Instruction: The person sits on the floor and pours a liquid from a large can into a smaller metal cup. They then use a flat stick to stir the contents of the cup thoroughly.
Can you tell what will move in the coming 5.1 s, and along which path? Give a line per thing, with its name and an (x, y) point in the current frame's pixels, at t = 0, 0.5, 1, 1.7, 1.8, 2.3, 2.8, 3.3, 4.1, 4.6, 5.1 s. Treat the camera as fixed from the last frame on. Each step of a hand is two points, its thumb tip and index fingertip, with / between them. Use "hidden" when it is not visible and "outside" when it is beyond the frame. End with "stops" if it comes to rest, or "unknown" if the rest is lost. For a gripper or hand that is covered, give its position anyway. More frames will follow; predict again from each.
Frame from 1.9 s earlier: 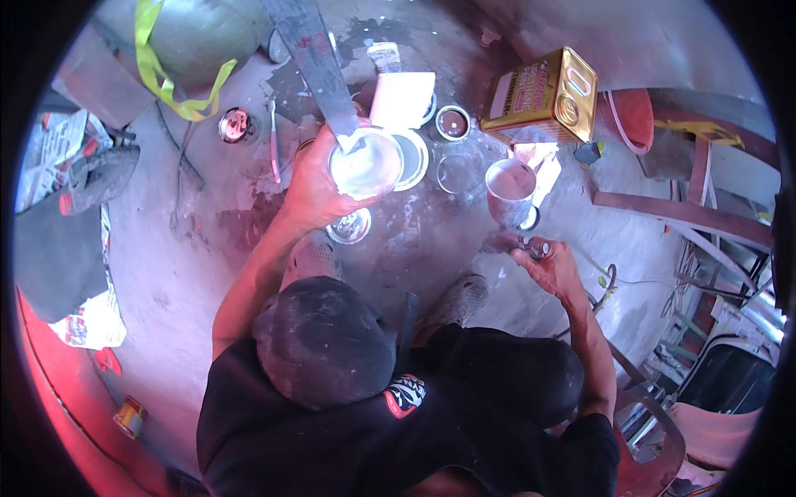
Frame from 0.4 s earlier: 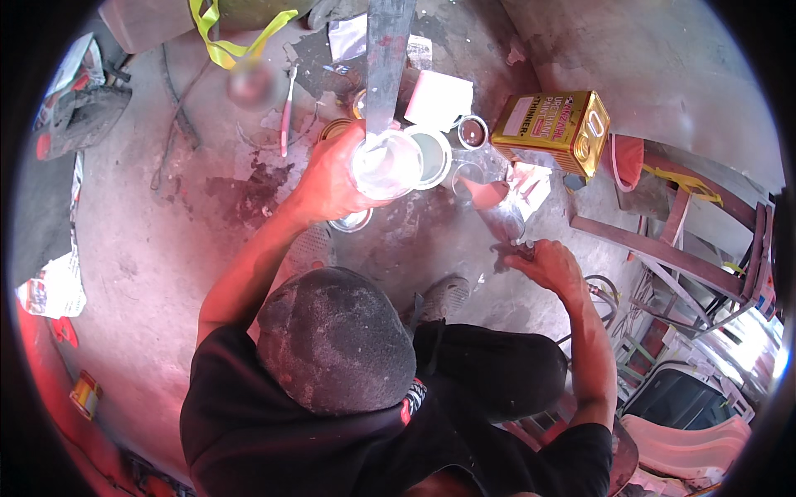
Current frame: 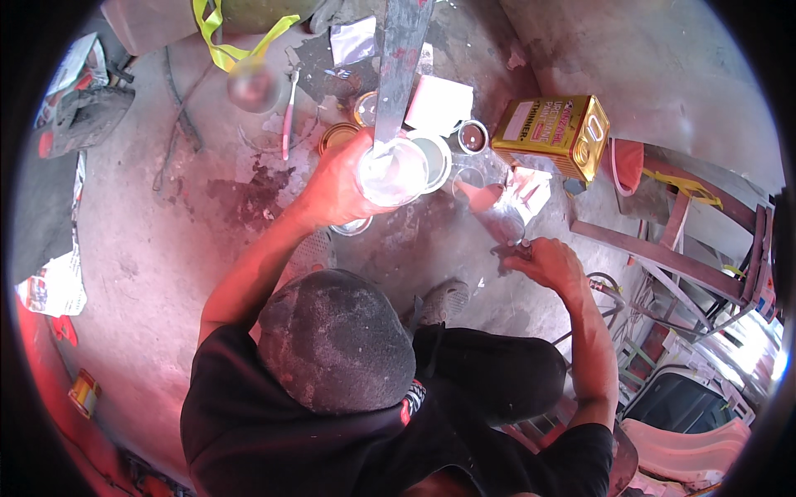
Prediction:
translucent paint mixing cup: (392, 173) (397, 173) (418, 172) (539, 240) (539, 246) (531, 258) (562, 217) (535, 222) stops
long flat stirring stick: (399, 65) (408, 66) (423, 58) (602, 172) (604, 179) (597, 224) (600, 308) (597, 288) (591, 279) (593, 268) (592, 272)
spray gun with metal cup: (507, 230) (509, 227) (502, 250) (469, 242) (471, 242) (545, 280) hidden hidden hidden hidden hidden
left hand: (402, 201)/(397, 137) (407, 202)/(403, 139) (428, 207)/(429, 137) (521, 270)/(560, 219) (521, 272)/(560, 224) (518, 276)/(551, 236) (550, 241)/(590, 194) (522, 240)/(561, 201) (516, 244)/(548, 200) (521, 247)/(548, 204) (526, 245)/(550, 204)
right hand: (506, 266)/(532, 263) (507, 262)/(528, 258) (486, 279)/(494, 267) (464, 251)/(464, 248) (466, 249)/(469, 246) (580, 275)/(581, 240) (590, 275)/(606, 257) (577, 258)/(585, 250) (573, 252)/(572, 243) stops

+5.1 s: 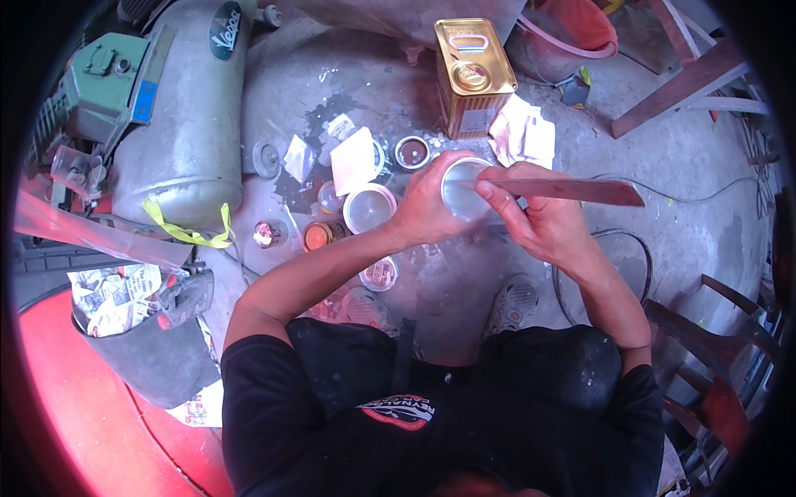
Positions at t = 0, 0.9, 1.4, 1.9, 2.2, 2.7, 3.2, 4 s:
long flat stirring stick: (555, 189) (560, 178) (557, 180) (564, 180) (563, 171) (563, 181) (562, 185) (556, 189)

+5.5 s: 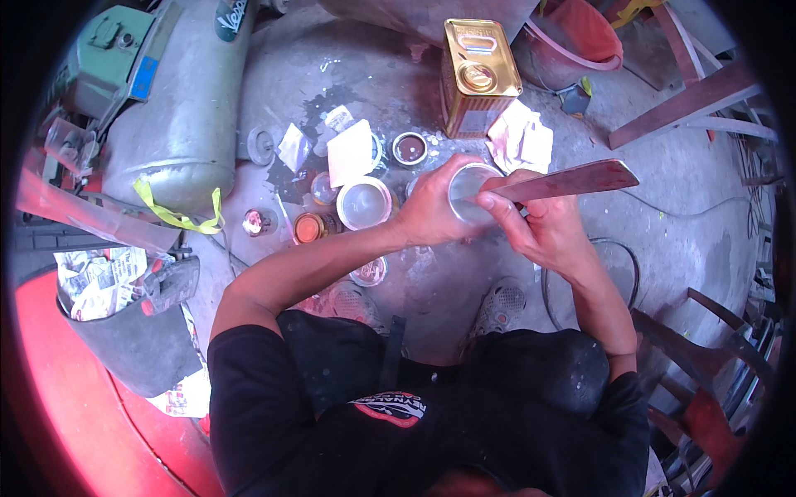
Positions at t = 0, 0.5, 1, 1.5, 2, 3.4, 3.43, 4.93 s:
translucent paint mixing cup: (475, 194) (474, 193) (473, 190) (467, 172) (463, 168) (476, 199) stops
long flat stirring stick: (555, 185) (564, 188) (563, 179) (570, 149) (600, 164) (561, 212) (561, 212) (568, 198)
left hand: (489, 223)/(482, 165) (488, 223)/(484, 165) (488, 221)/(482, 164) (486, 206)/(468, 145) (483, 200)/(462, 150) (485, 230)/(482, 168) stops
right hand: (484, 203)/(486, 195) (490, 196)/(490, 188) (492, 191)/(492, 185) (556, 138)/(541, 156) (605, 153)/(581, 149) (489, 210)/(489, 199) (487, 213)/(487, 202) (495, 204)/(497, 196)

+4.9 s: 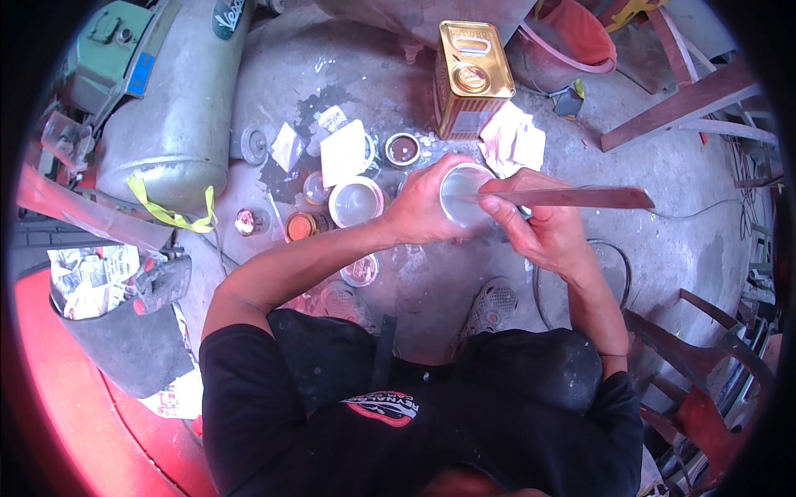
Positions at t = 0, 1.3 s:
translucent paint mixing cup: (468, 195) (457, 177)
long flat stirring stick: (560, 198) (652, 142)
left hand: (480, 228)/(475, 168) (475, 206)/(455, 150)
right hand: (487, 203)/(489, 195) (638, 127)/(626, 121)

